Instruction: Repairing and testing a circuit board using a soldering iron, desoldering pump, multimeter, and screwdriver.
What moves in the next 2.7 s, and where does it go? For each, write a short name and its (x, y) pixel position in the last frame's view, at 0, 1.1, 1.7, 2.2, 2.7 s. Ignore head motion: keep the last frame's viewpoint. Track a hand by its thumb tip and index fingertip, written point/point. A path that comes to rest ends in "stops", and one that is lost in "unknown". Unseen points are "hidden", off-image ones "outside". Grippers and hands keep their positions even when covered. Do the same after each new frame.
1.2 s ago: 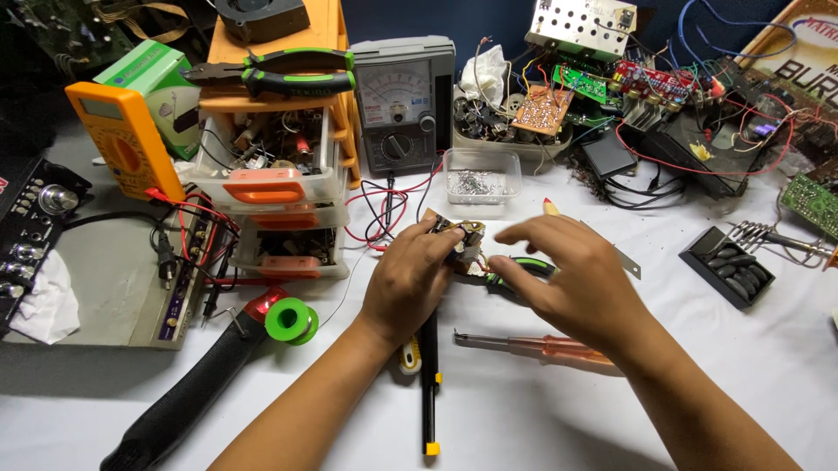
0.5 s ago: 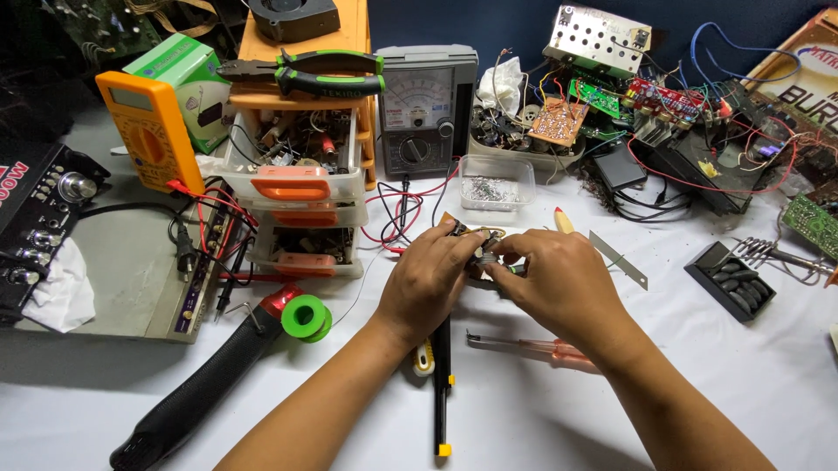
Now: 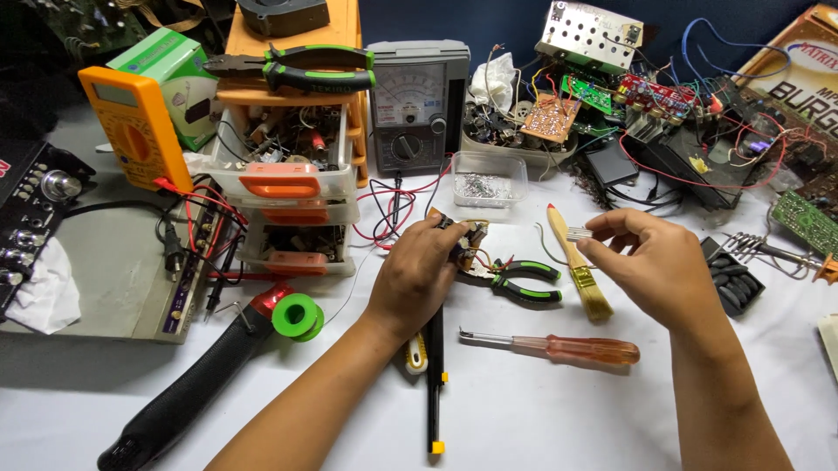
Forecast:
small brown circuit board with wires: (462, 243) (500, 268) (495, 273) (504, 248) (496, 250)
small metal component with green wire: (577, 234) (577, 270) stops
left hand: (442, 258)/(462, 227) (491, 312)/(508, 279) (493, 303)/(504, 278) (476, 282)/(472, 235) (483, 280)/(477, 234)
right hand: (581, 244)/(586, 237) (524, 288)/(504, 270) (513, 290)/(498, 274) (523, 283)/(516, 259) (523, 282)/(513, 267)

